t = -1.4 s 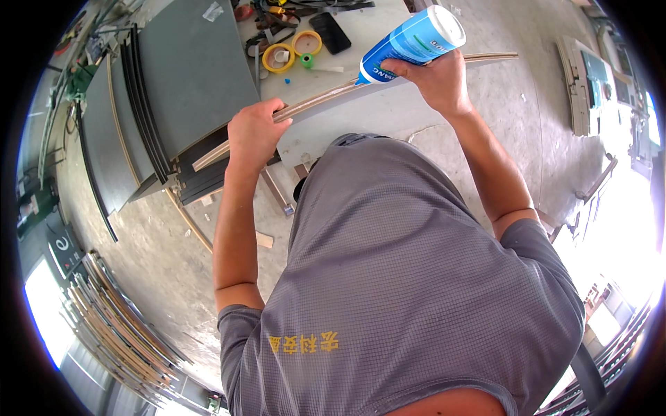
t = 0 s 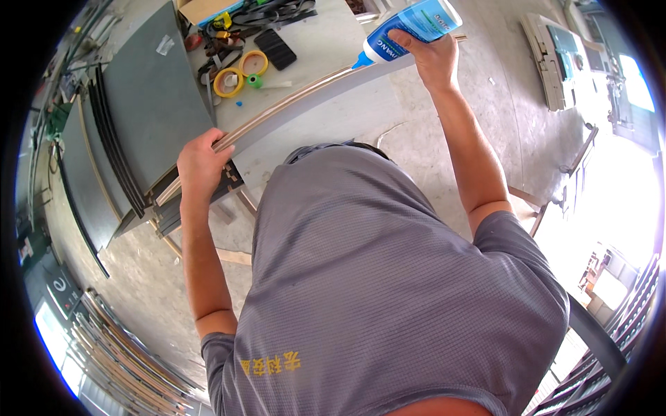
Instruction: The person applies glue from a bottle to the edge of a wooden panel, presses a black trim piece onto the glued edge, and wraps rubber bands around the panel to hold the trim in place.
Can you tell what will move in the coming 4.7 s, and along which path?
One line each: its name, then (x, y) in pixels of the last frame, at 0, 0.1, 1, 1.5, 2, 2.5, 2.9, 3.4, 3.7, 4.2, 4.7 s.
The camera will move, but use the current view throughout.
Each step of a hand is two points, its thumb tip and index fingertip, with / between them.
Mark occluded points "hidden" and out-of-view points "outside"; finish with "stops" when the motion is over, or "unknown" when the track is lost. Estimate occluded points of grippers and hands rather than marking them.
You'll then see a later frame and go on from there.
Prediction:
blue and white glue bottle: (408, 30) (412, 29) (442, 23) (447, 24) (446, 25) (447, 25) (443, 26) (445, 26) (450, 26) (453, 25) (462, 22)
right hand: (391, 34)/(399, 27) (395, 32)/(403, 25) (429, 24)/(434, 19) (429, 30)/(436, 23) (425, 34)/(433, 23) (422, 37)/(432, 23) (420, 40)/(434, 25) (419, 37)/(432, 26) (429, 29)/(438, 23) (436, 26)/(441, 21) (452, 19)/(453, 15)

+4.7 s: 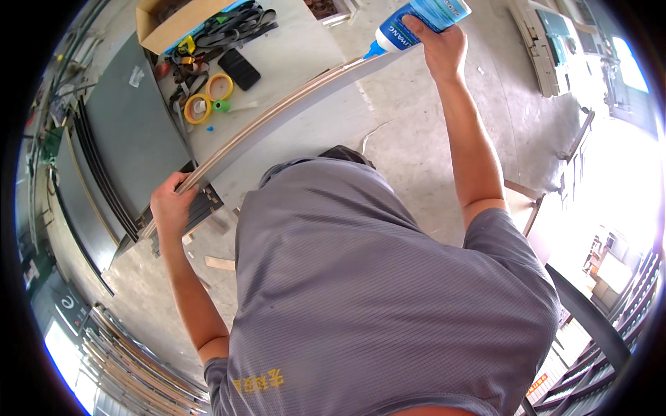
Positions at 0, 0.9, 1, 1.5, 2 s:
blue and white glue bottle: (419, 21) (446, 17) (450, 17) (464, 18) (474, 19)
right hand: (406, 19)/(410, 13) (435, 14)/(437, 13) (439, 14)/(441, 13) (455, 13)/(459, 13) (466, 13)/(469, 14)

